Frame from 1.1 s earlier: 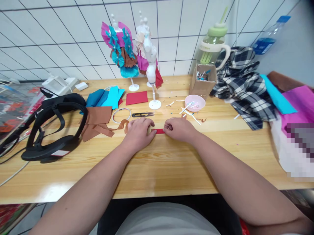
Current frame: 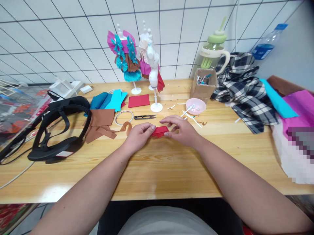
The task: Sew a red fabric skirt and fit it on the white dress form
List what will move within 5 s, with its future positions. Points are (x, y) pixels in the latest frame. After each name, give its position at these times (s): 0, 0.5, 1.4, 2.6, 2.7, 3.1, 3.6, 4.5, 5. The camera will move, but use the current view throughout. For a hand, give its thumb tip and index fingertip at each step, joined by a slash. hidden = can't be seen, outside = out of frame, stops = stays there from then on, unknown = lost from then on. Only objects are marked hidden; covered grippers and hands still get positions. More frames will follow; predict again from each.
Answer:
left hand: (156, 127)/(153, 135) (163, 135)/(160, 128) (156, 134)/(160, 126) (155, 129)/(156, 119) (156, 133)/(157, 120) (161, 139)/(160, 136) (157, 132)/(156, 135) (158, 131)/(154, 131) (162, 132)/(160, 126)
right hand: (165, 134)/(161, 123) (167, 129)/(164, 129) (165, 131)/(164, 132) (168, 128)/(166, 129) (168, 127)/(168, 128) (168, 134)/(168, 136) (169, 134)/(168, 136) (172, 133)/(171, 129) (169, 133)/(167, 134)

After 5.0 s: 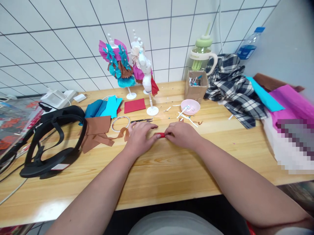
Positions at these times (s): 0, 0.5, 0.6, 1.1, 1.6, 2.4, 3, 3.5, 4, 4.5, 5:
thin white tape roll: (121, 124) (121, 124) (121, 124) (121, 124) (121, 124) (121, 124) (121, 124) (121, 124) (117, 121) (130, 113) (154, 126)
left hand: (160, 135)/(157, 129) (157, 136)/(159, 138) (157, 135)/(158, 137) (159, 139)/(160, 139) (157, 140)/(158, 140) (157, 142)/(161, 144) (153, 138)/(159, 137) (120, 126)/(123, 124) (119, 126)/(120, 127) (133, 123)/(131, 118) (156, 140)/(162, 137)
right hand: (167, 135)/(165, 136) (165, 138)/(164, 135) (167, 135)/(165, 135) (168, 136)/(165, 137) (170, 137)/(166, 137) (172, 136)/(167, 138) (174, 129)/(165, 123) (172, 130)/(165, 128) (172, 130)/(165, 129) (164, 130)/(162, 128) (159, 136)/(159, 118)

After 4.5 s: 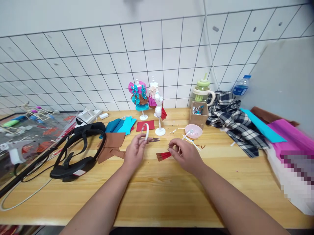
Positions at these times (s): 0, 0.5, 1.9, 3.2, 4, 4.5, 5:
thin white tape roll: (145, 132) (162, 144) (156, 149) (137, 142) stops
left hand: (146, 140)/(145, 136) (163, 157)/(168, 155) (161, 157)/(163, 156) (144, 141)/(141, 140) (165, 157)/(167, 158) (162, 151)/(168, 150) (164, 154)/(169, 153)
right hand: (170, 149)/(169, 147) (166, 153)/(167, 138) (167, 153)/(165, 153) (169, 149)/(168, 151) (166, 154)/(166, 156) (168, 151)/(166, 151) (169, 151)/(167, 152)

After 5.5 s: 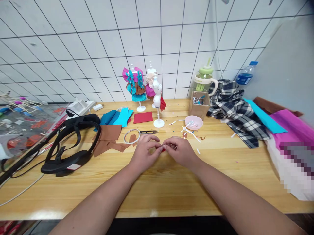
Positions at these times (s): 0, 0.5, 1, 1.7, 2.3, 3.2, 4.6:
pleated red fabric piece: (163, 149) (166, 149) (166, 148) (165, 147) (165, 147) (166, 147) (162, 143)
left hand: (162, 147)/(163, 149) (156, 144)/(159, 146) (159, 147)/(162, 150) (158, 147)/(162, 150) (160, 148)/(162, 151) (161, 146)/(163, 149) (163, 148)/(165, 149)
right hand: (165, 147)/(162, 149) (163, 150)/(156, 145) (164, 148)/(160, 147) (163, 149)/(162, 148) (164, 149)/(162, 149) (175, 135)/(175, 132) (166, 147)/(166, 149)

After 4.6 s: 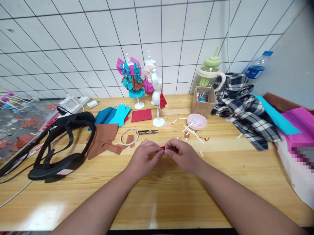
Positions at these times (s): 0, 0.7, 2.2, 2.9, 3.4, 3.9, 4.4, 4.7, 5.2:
pleated red fabric piece: (162, 148) (165, 151) (161, 149) (157, 156) (158, 154) (161, 149) (158, 149) stops
left hand: (163, 152)/(165, 153) (158, 152)/(160, 152) (163, 150)/(162, 151) (164, 149)/(162, 153) (163, 150)/(162, 153) (164, 153)/(163, 149) (164, 154)/(163, 148) (165, 156)/(163, 149) (166, 158)/(164, 151)
right hand: (166, 151)/(167, 154) (171, 153)/(166, 128) (169, 148)/(169, 128) (170, 154)/(164, 151) (168, 154)/(164, 151) (168, 153)/(164, 145) (168, 153)/(165, 148) (168, 154)/(165, 150) (168, 154)/(166, 154)

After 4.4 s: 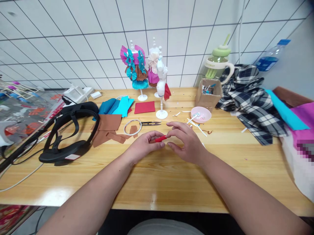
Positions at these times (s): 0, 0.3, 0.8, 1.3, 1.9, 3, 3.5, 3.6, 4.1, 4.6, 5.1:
pleated red fabric piece: (160, 139) (160, 140) (160, 141) (160, 141) (159, 140) (159, 139) (165, 137) (165, 138) (161, 140) (161, 143) (167, 133)
left hand: (167, 144)/(165, 138) (167, 145)/(165, 139) (168, 147)/(166, 142) (169, 144)/(167, 142) (167, 142)/(166, 138) (167, 139)/(166, 139) (164, 137)/(163, 138) (164, 138)/(164, 139) (165, 141)/(164, 137) (134, 133)/(133, 133) (130, 125)/(128, 121)
right hand: (170, 143)/(167, 138) (170, 143)/(167, 140) (170, 143)/(168, 143) (171, 142)/(168, 141) (170, 141)/(168, 140) (167, 140)/(166, 136) (171, 134)/(169, 131) (169, 137)/(168, 127) (168, 140)/(167, 132) (169, 145)/(165, 138) (173, 135)/(172, 137)

